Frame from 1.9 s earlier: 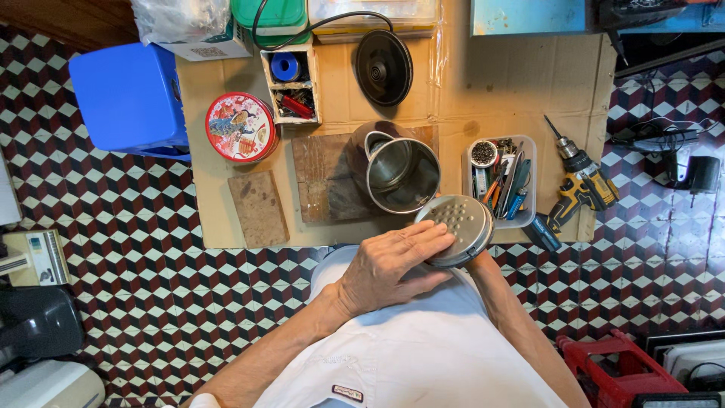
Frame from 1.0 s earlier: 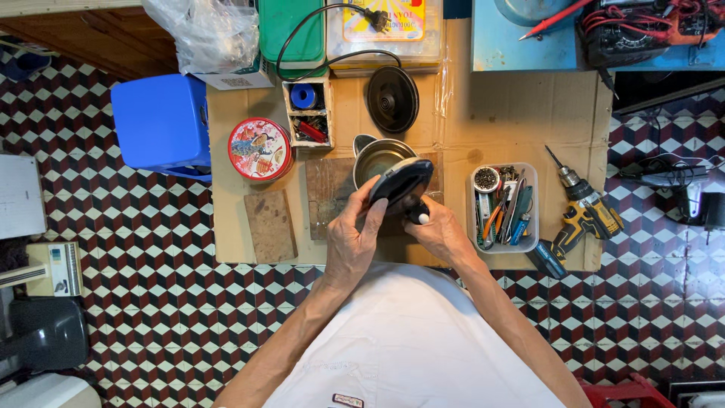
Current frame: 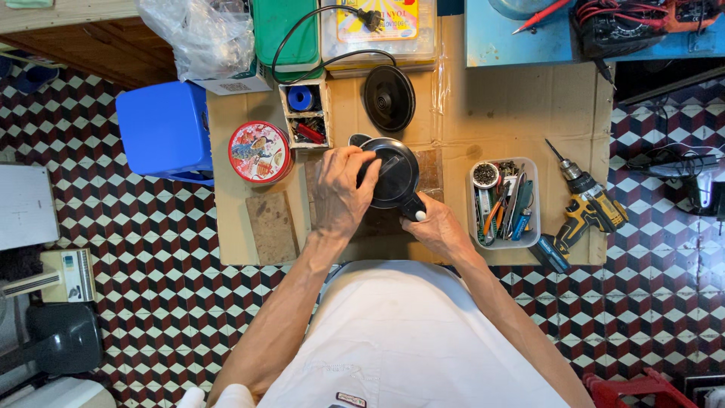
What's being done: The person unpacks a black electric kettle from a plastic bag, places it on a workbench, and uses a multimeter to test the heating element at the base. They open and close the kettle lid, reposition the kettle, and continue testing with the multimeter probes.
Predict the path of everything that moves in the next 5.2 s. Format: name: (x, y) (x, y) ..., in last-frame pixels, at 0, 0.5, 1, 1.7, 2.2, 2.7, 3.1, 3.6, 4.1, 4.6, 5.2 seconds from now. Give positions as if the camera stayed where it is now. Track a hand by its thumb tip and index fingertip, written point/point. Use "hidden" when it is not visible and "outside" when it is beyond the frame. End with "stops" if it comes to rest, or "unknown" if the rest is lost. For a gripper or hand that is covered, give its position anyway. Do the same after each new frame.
black analog multimeter: (614, 32) (614, 32) (614, 32) (614, 32) (614, 32) (614, 32) (614, 32) outside (649, 12) (625, 67) (394, 128)
red test probe: (542, 15) (542, 15) (542, 15) (542, 15) (542, 15) (542, 15) (542, 15) (542, 15) (526, 26) (526, 85) (526, 199)
left hand: (377, 167)/(369, 156) (389, 182)/(377, 167) (388, 181)/(378, 167) (389, 183)/(375, 156) (382, 171)/(356, 134) (375, 162)/(359, 133) (369, 163)/(353, 135) (367, 158)/(347, 134) (378, 157)/(357, 133) (530, 120)/(492, 48) (473, 122)/(434, 52)
right hand: (403, 222)/(407, 208) (403, 223)/(407, 207) (402, 221)/(407, 208) (401, 220)/(407, 203) (422, 217)/(414, 205) (404, 234)/(415, 204) (468, 182)/(480, 163) (622, 28)/(616, 36) (603, 95)/(601, 89) (589, 134)/(590, 103) (552, 143)/(515, 152)

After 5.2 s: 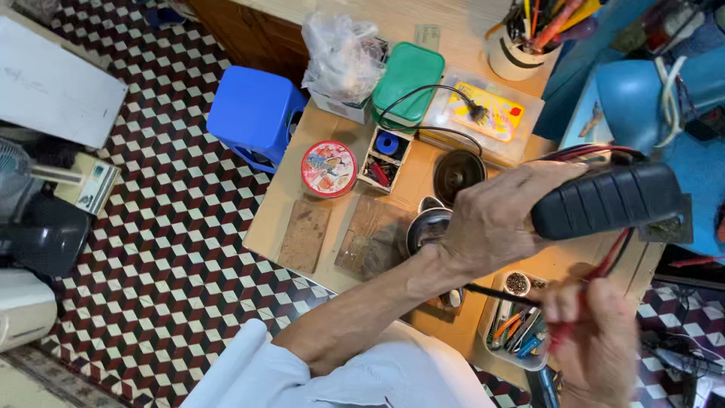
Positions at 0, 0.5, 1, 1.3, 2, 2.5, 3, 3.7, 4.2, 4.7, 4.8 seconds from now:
black analog multimeter: (606, 201) (340, 146) (310, 151) (321, 142) (309, 138) (334, 160) (337, 165) (337, 121) stops
red test probe: (572, 308) hidden hidden hidden hidden hidden hidden (405, 231) (405, 248) (483, 268) (484, 279)
black test probe: (501, 295) (654, 335) (513, 342) hidden hidden hidden hidden (386, 203) (365, 230) (324, 204) (331, 223)
left hand: (577, 224)/(580, 162) (343, 129)/(342, 122) (294, 123)/(290, 133) (297, 115)/(307, 121) (285, 127)/(278, 136) (313, 134)/(300, 136) (329, 178)/(337, 185) (349, 178)/(375, 210) (392, 217)/(423, 220) (347, 224)/(360, 194) (367, 248)/(393, 230)
right hand: (617, 275)/(577, 266) (564, 295)/(546, 282) (509, 303)/(505, 290) (478, 314)/(476, 299) (454, 304)/(450, 287) (457, 305)/(450, 288) (453, 292)/(445, 273) (372, 291)/(364, 273) (454, 288)/(447, 270) (466, 300)/(457, 275) (454, 299)/(447, 279)

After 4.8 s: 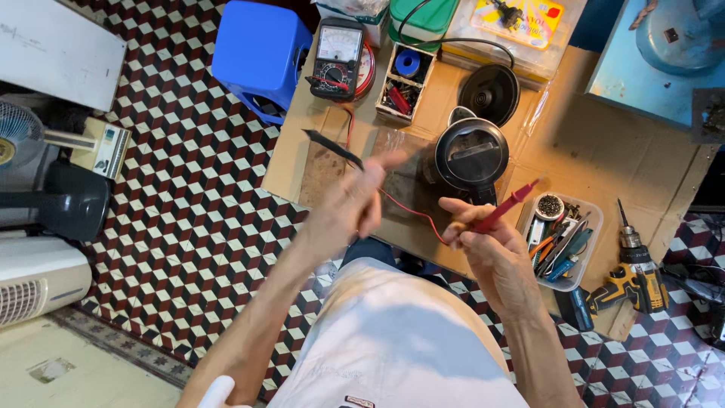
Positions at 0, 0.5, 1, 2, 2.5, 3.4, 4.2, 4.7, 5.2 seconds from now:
black electric kettle: (467, 158) (467, 158) (467, 158) (467, 158) (467, 158) (447, 183) (398, 175) (366, 193) (347, 200)
red test probe: (503, 209) (455, 212) (429, 198) (423, 196) (502, 232) (494, 251) (457, 227) (419, 243) hidden
black test probe: (334, 148) (431, 201) (383, 169) (377, 166) (382, 166) hidden hidden hidden hidden
left hand: (373, 172)/(402, 158) (389, 201)/(401, 199) (403, 168)/(418, 163) (396, 161)/(398, 172) (405, 160)/(406, 168) (389, 139)/(399, 143) (348, 122)/(365, 135) (312, 161)/(314, 164) (293, 172)/(304, 191)
right hand: (470, 228)/(462, 210) (426, 203)/(408, 207) (412, 198)/(412, 193) (412, 204)/(412, 197) (484, 219)/(503, 209) (502, 222)/(488, 227) (434, 215)/(428, 225) (394, 233)/(410, 227) (378, 251)/(391, 233)

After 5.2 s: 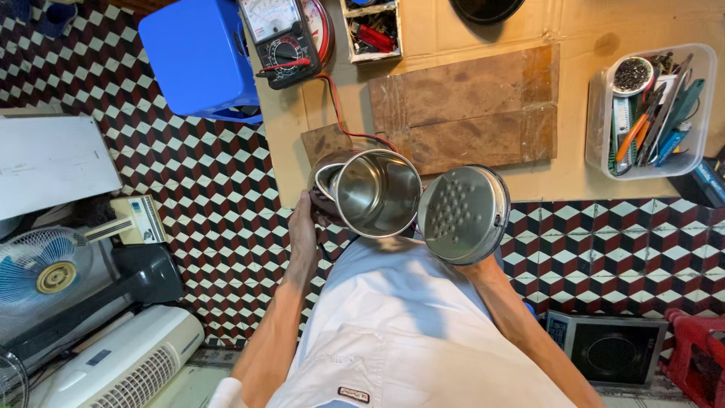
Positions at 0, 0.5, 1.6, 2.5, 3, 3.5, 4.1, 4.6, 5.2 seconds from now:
black electric kettle: (372, 193) (360, 193) (373, 175) (382, 172) (371, 170) (470, 184) (506, 113) (514, 115) (514, 115)
red test probe: hidden hidden (490, 189) (489, 176) (488, 168) (522, 187) (557, 205) (602, 242) (643, 253)
black test probe: hidden hidden hidden hidden hidden (402, 169) (433, 86) (386, 191) (438, 158)
left hand: (302, 195)/(324, 205) (303, 191)/(325, 208) (296, 191)/(295, 185) (304, 197)/(289, 163) (267, 200)/(276, 190) (432, 160)/(427, 150) (467, 74)/(457, 76) (389, 137)/(403, 125) (453, 155)/(463, 111)
right hand: (433, 222)/(437, 197) (454, 218)/(449, 192) (449, 188)/(450, 179) (468, 190)/(468, 181) (460, 167)/(450, 167) (502, 160)/(487, 161) (571, 179)/(567, 175) (656, 188)/(642, 152) (647, 229)/(651, 234)

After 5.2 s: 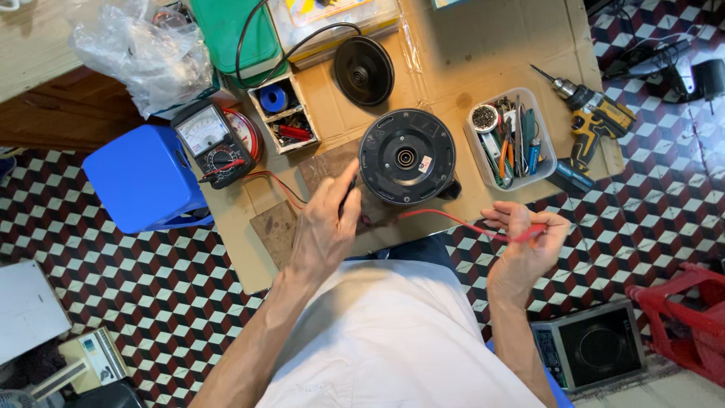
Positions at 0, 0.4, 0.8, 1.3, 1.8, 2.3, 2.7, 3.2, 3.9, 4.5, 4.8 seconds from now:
red test probe: (526, 232) (463, 195) (463, 195) (514, 203) (447, 183) (435, 189) (436, 188) (439, 187) stops
black test probe: (346, 198) (373, 176) hidden hidden hidden hidden hidden hidden hidden hidden hidden
left hand: (355, 193)/(353, 160) (402, 187)/(383, 137) (396, 188)/(377, 141) (364, 165)/(364, 139) (383, 177)/(385, 158) (385, 178)/(386, 160) (388, 180)/(386, 165) (392, 181)/(393, 171) (388, 179)/(386, 173) (392, 180)/(387, 172) (395, 180)/(390, 174)
right hand: (518, 213)/(527, 217) (462, 182)/(444, 185) (450, 182)/(436, 183) (503, 181)/(497, 173) (428, 171)/(431, 159) (415, 176)/(418, 164) (415, 176)/(418, 163) stops

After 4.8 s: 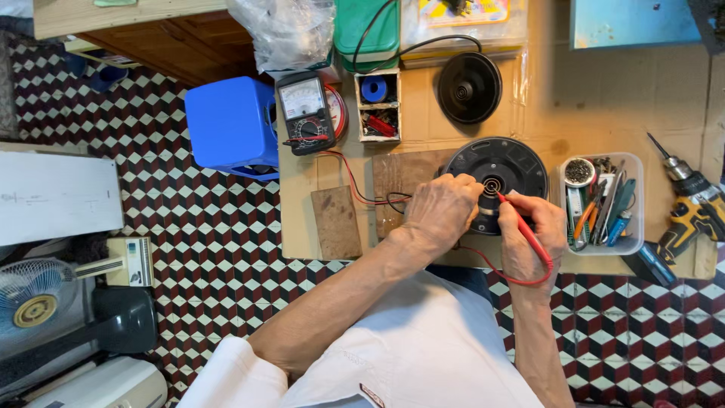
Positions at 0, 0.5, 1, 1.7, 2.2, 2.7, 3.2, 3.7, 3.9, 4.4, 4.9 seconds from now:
black electric kettle: (494, 185) (494, 185) (478, 192) (378, 214) (306, 249) (252, 303) (276, 270) (259, 281) stops
red test probe: (524, 229) (575, 249) (522, 250) (470, 221) (407, 245) (337, 269) (389, 227) (373, 242) stops
black test probe: hidden (379, 152) (361, 212) stops
left hand: (474, 206)/(471, 199) (387, 152)/(384, 146) (426, 161)/(432, 165) (369, 193)/(390, 196) (317, 193)/(317, 181) (243, 284)/(270, 279) (263, 268)/(257, 250) (322, 263)/(289, 258) (307, 267)/(275, 259) (288, 258)/(268, 253) (306, 262)/(287, 262)
right hand: (504, 208)/(511, 199) (567, 220)/(567, 216) (511, 228)/(499, 230) (435, 231)/(452, 183) (391, 261)/(381, 225) (338, 289)/(310, 264) (380, 236)/(366, 217) (360, 253)/(355, 235) (362, 252)/(355, 234) (361, 254)/(352, 237) (357, 256)/(349, 240)

